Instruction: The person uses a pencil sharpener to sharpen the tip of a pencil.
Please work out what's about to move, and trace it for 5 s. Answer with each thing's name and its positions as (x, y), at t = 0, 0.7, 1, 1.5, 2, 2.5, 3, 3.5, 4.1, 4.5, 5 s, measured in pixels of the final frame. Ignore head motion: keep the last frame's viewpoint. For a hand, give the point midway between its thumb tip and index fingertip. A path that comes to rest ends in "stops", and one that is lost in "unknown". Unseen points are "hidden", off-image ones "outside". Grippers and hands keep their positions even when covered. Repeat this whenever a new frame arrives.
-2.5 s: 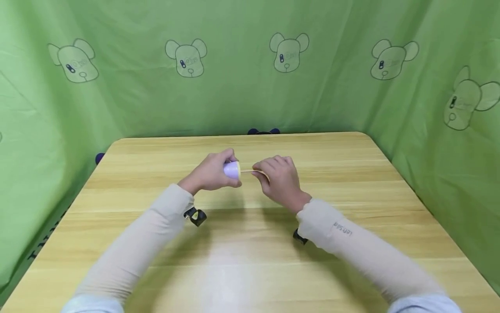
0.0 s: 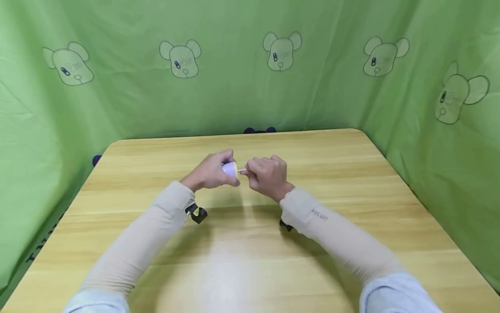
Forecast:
right hand: (259, 170) (260, 159) (257, 161) (261, 164) (252, 160) (257, 164) (257, 173) (258, 165) (261, 178) (261, 168) (265, 170)

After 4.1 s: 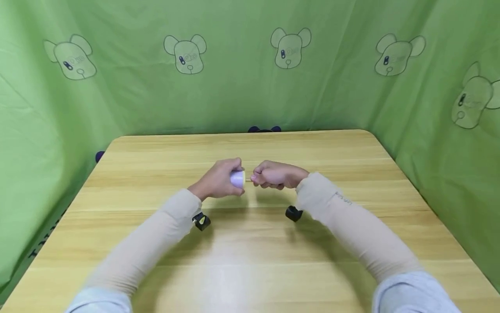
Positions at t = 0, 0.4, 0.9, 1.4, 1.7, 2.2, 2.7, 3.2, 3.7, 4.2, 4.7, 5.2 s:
purple and yellow pencil sharpener: (237, 179) (231, 168) (235, 173) (233, 170) (232, 166) (239, 171) (241, 178) (232, 168) stops
yellow wooden pencil: (252, 180) (253, 169) (255, 173) (251, 171) (252, 168) (257, 174) (255, 179) (252, 169) stops
left hand: (253, 183) (249, 174) (254, 178) (252, 175) (251, 173) (258, 177) (258, 181) (251, 174) stops
right hand: (266, 180) (266, 169) (270, 172) (264, 173) (265, 164) (273, 172) (270, 177) (264, 166) (263, 173) (263, 176) (266, 168) (265, 171)

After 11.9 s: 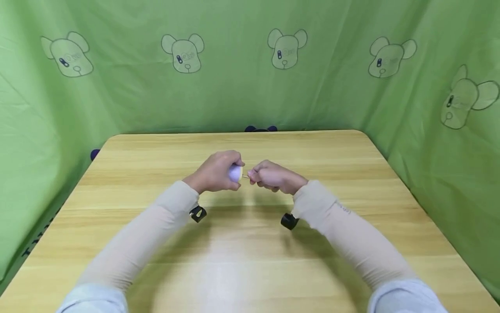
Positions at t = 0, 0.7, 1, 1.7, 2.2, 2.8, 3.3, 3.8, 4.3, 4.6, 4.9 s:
purple and yellow pencil sharpener: (235, 174) (239, 171) (240, 170) (235, 169) (237, 178) (234, 168) (234, 170) (226, 169) (217, 167) stops
yellow wooden pencil: (249, 177) (260, 172) (254, 169) (256, 171) (251, 177) (252, 169) (253, 169) (273, 166) (275, 163) (277, 163) (279, 159)
right hand: (261, 176) (272, 169) (268, 172) (266, 171) (267, 174) (260, 172) (261, 173) (280, 168) (283, 165) (286, 163) (290, 161)

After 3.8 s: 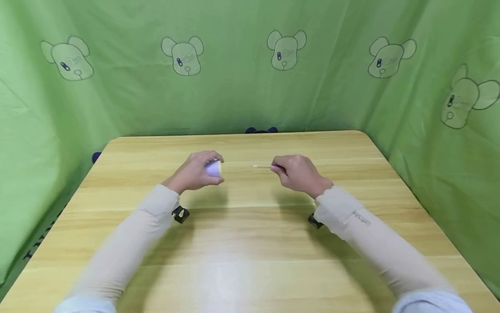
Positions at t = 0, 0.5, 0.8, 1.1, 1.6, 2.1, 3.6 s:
purple and yellow pencil sharpener: (226, 171) (218, 169) (218, 170) (218, 170) (218, 172) (215, 176) (219, 195)
yellow wooden pencil: (273, 167) (276, 164) (278, 164) (279, 160) (290, 167) (303, 178) (304, 202)
right hand: (281, 169) (284, 167) (287, 164) (290, 162) (300, 162) (313, 169) (313, 193)

